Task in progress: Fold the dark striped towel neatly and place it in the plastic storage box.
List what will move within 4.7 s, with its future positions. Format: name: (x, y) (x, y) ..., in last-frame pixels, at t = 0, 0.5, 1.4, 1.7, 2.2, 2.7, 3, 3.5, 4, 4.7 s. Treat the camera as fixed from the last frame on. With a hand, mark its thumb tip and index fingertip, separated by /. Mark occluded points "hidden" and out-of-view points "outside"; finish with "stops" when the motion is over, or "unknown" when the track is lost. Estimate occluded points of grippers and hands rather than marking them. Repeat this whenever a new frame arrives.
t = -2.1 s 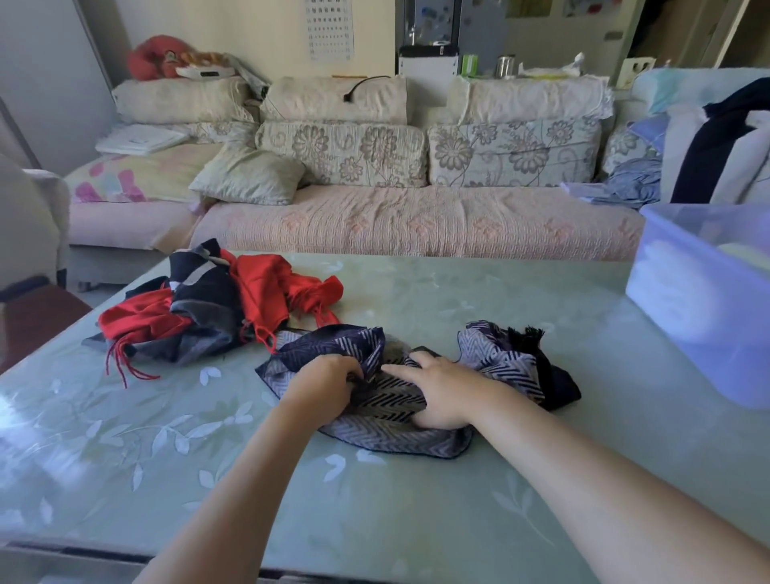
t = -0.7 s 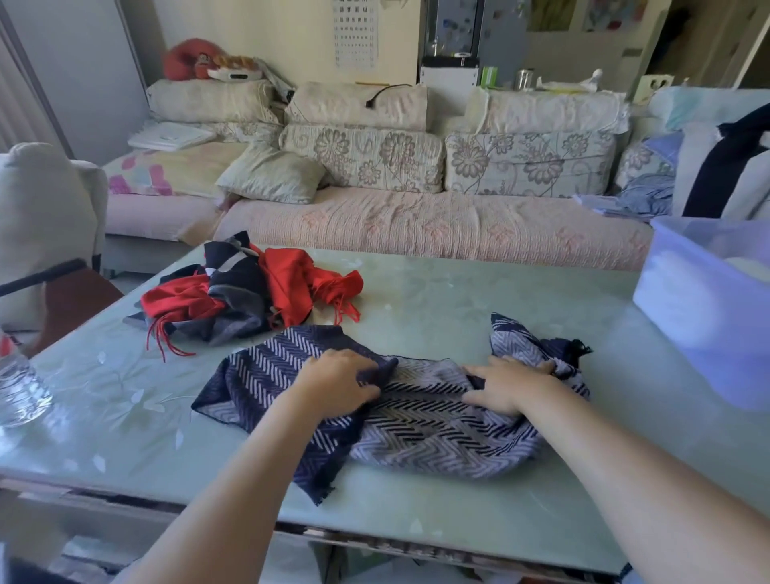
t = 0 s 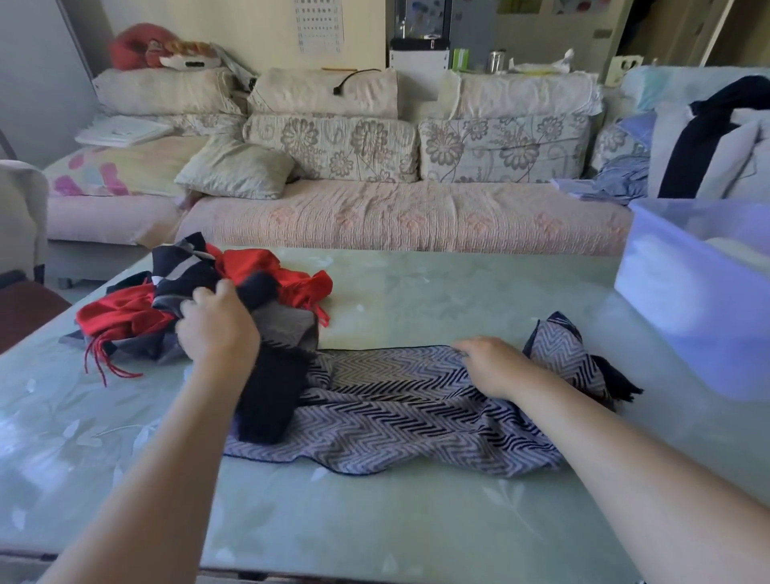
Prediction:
dark navy striped towel: (397, 403) (389, 406) (402, 369) (403, 372) (385, 363) (427, 375) (438, 363) (442, 418) (450, 407) (421, 401)
left hand: (229, 314)/(225, 292) (363, 358)/(366, 348) (350, 307)/(348, 304) (382, 343)/(364, 306) (497, 411)/(488, 388) (554, 437)/(567, 397) (491, 438)/(484, 426) (486, 374)/(483, 384) (432, 339)/(424, 318) (340, 366)/(338, 338)
right hand: (470, 357)/(452, 344) (503, 381)/(494, 384) (538, 291)/(546, 313) (504, 321)/(499, 289) (554, 424)/(541, 353) (634, 370)/(603, 351) (577, 442)/(542, 426) (562, 348)/(548, 355) (551, 345)/(533, 332) (426, 354)/(422, 341)

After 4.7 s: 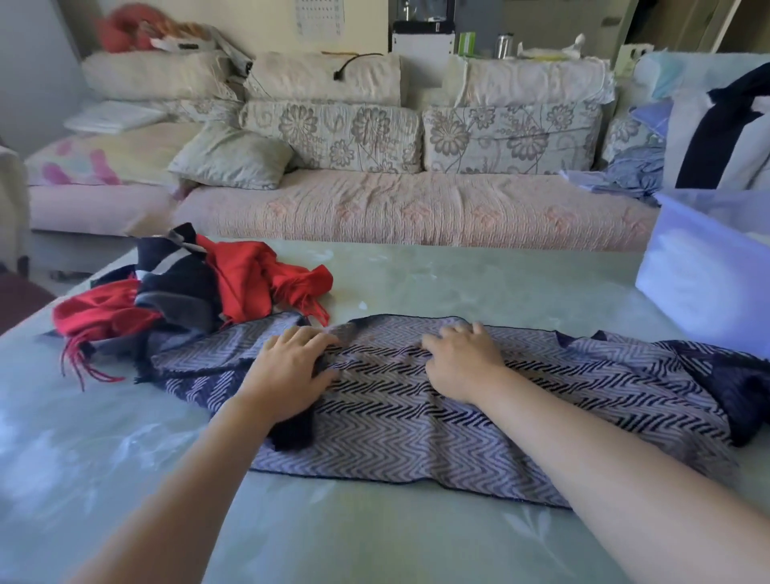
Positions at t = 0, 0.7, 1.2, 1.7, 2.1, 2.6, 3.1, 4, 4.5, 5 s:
dark navy striped towel: (427, 409) (345, 407) (315, 407) (363, 408) (505, 420) (529, 440) (513, 432) (472, 432) (483, 423) (493, 421)
left hand: (338, 371)/(336, 340) (136, 364)/(127, 382) (130, 397)/(127, 397) (244, 289)/(245, 293) (366, 325)/(379, 323) (357, 460)/(380, 418) (319, 406)/(344, 390) (323, 337)/(361, 333) (346, 325)/(380, 324) (356, 323)/(363, 317)
right hand: (433, 357)/(427, 343) (292, 366)/(283, 323) (228, 348)/(231, 333) (264, 277)/(248, 335) (475, 330)/(484, 353) (466, 412)/(490, 401) (497, 354)/(482, 366) (390, 349)/(387, 337) (448, 324)/(434, 327) (447, 345)/(438, 349)

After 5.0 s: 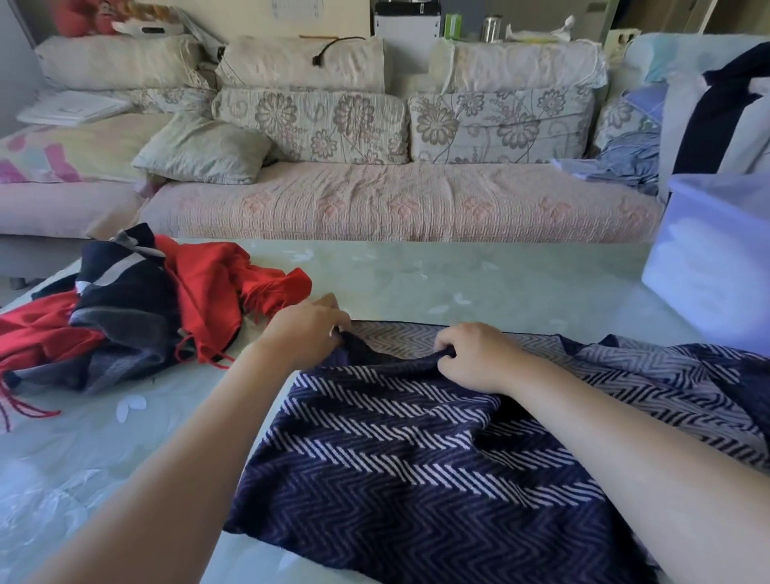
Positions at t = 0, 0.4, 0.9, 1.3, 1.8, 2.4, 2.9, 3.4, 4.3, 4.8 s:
dark navy striped towel: (499, 446) (488, 439) (492, 435) (496, 430) (501, 431) (528, 441) (549, 433) (538, 448) (439, 475) (409, 432)
left hand: (340, 334)/(349, 327) (349, 324)/(357, 319) (315, 312)/(321, 311) (312, 307)/(310, 303) (317, 313)/(328, 291) (348, 385)/(337, 346) (256, 436)/(232, 427) (201, 462)/(249, 432) (207, 382)/(238, 359) (161, 371)/(172, 323)
right hand: (444, 358)/(435, 363) (436, 347)/(431, 350) (468, 333)/(483, 350) (457, 327)/(463, 321) (509, 325)/(486, 305) (497, 380)/(489, 344) (439, 538)/(425, 448) (444, 503)/(385, 466) (381, 383)/(377, 351) (334, 336)/(343, 324)

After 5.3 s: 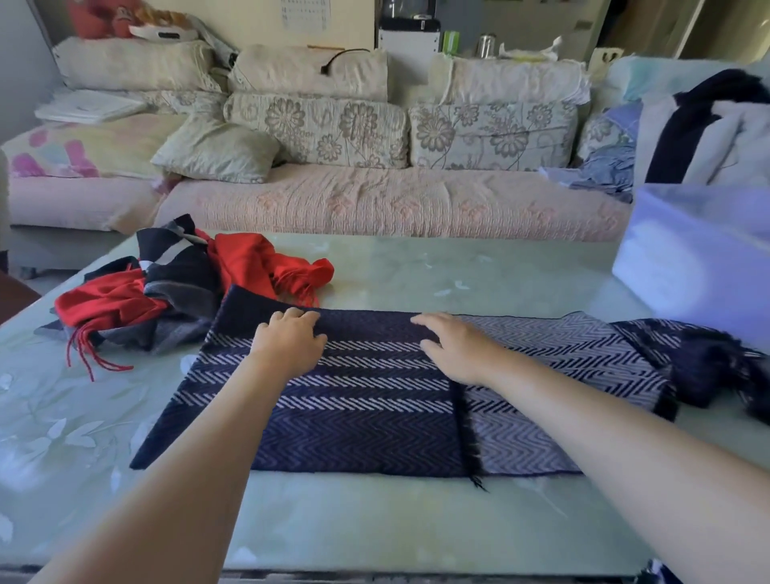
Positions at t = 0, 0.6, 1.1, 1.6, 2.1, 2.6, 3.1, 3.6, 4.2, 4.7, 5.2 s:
dark navy striped towel: (433, 391) (454, 391) (476, 386) (489, 391) (485, 397) (497, 398) (492, 394) (470, 381) (489, 391) (485, 402) (488, 402)
left hand: (325, 332)/(316, 310) (643, 410)/(622, 392) (601, 382)/(605, 381) (692, 437)/(647, 395) (584, 384)/(580, 355) (675, 390)/(665, 384) (623, 365)/(630, 371) (601, 348)/(591, 328) (584, 365)/(581, 364) (656, 470)/(617, 399) (427, 369)/(429, 350)
right hand: (423, 339)/(412, 319) (701, 399)/(674, 401) (679, 377)/(660, 373) (688, 390)/(680, 380) (676, 407)/(653, 384) outside/(751, 345) (668, 369)/(630, 350) (680, 332)/(667, 333) (622, 399)/(632, 342) (673, 436)/(629, 384) (503, 377)/(481, 361)

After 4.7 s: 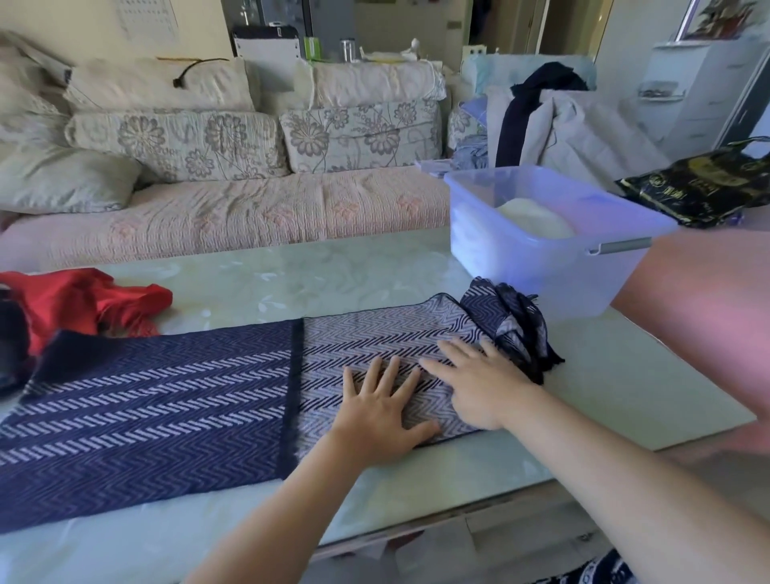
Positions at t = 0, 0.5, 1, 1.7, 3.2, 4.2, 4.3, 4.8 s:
dark navy striped towel: (289, 397) (285, 397) (239, 375) (172, 425) (353, 393) (348, 377) (360, 393) (328, 394)
left hand: (436, 422)/(416, 367) (235, 378)/(243, 359) outside outside (275, 416)/(279, 370) (322, 432)/(315, 436) (285, 406)/(280, 410) (176, 425)/(151, 437)
right hand: (454, 389)/(425, 352) (291, 372)/(282, 360) (73, 387)/(48, 386) (65, 336)/(55, 338) (311, 351)/(312, 328) (338, 417)/(372, 418) (333, 367)/(349, 357) (229, 328)/(203, 330)

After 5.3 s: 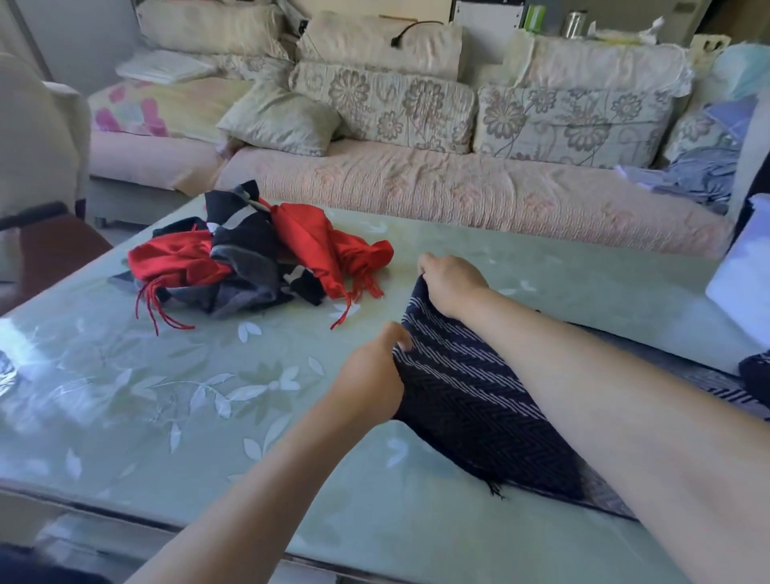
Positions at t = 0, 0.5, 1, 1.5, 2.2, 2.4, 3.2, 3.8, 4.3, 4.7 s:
dark navy striped towel: (517, 415) (396, 393) (452, 398) (454, 383) (482, 388) (494, 384) (504, 364) (511, 376) (488, 373) (488, 378)
left hand: (381, 366)/(406, 348) (248, 370)/(241, 352) (379, 351)/(374, 324) (615, 422)/(592, 407) (688, 506)/(690, 493) (716, 441)/(680, 450) (654, 328)/(647, 327) (693, 369)/(709, 369) (667, 406)/(662, 402) (658, 395)/(644, 386)
right hand: (439, 277)/(429, 270) (311, 281)/(307, 267) (410, 336)/(414, 307) (654, 366)/(628, 346) outside (763, 383)/(738, 337) outside/(742, 359) outside/(761, 383) outside/(742, 366) (693, 396)/(686, 370)

